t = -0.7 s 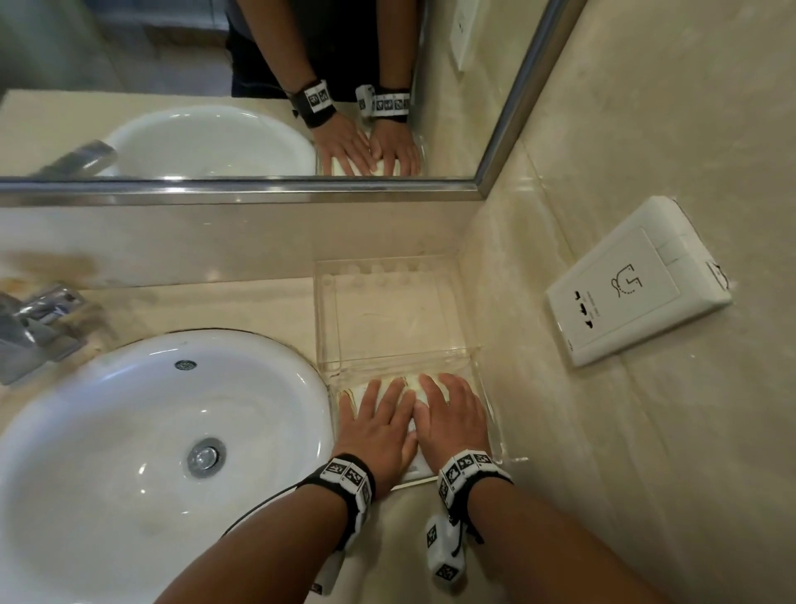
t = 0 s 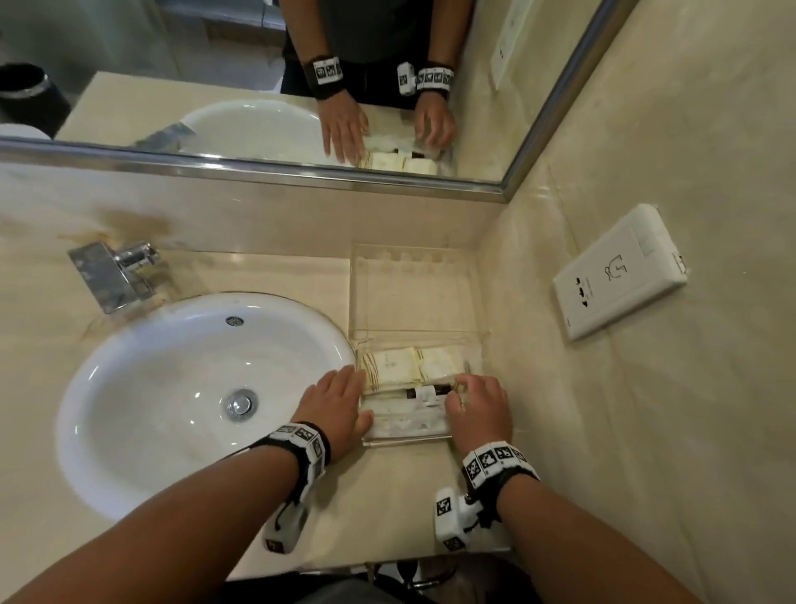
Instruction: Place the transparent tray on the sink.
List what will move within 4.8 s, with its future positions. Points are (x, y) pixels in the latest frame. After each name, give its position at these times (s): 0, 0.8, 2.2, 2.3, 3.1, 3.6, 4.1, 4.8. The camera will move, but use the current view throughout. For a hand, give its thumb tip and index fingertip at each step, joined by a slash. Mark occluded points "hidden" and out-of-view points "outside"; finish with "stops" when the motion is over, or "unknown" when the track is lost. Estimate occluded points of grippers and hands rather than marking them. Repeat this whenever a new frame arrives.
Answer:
transparent tray with toiletries: (415, 394) (420, 395) (417, 372) (417, 372) (415, 349) (415, 337) (413, 324) (411, 306)
left hand: (371, 412)/(361, 369) (363, 408)/(363, 372) (357, 390)/(355, 349) (359, 388)/(347, 353) (362, 360)/(346, 343) (360, 343)/(346, 327) (359, 332)/(344, 322) (368, 337)/(350, 319)
right hand: (454, 396)/(455, 383) (451, 436)/(441, 443) (445, 416)/(436, 420) (446, 416)/(435, 421) (443, 391)/(433, 396) (438, 379)/(427, 383) (436, 367)/(427, 369) (434, 344)/(423, 348)

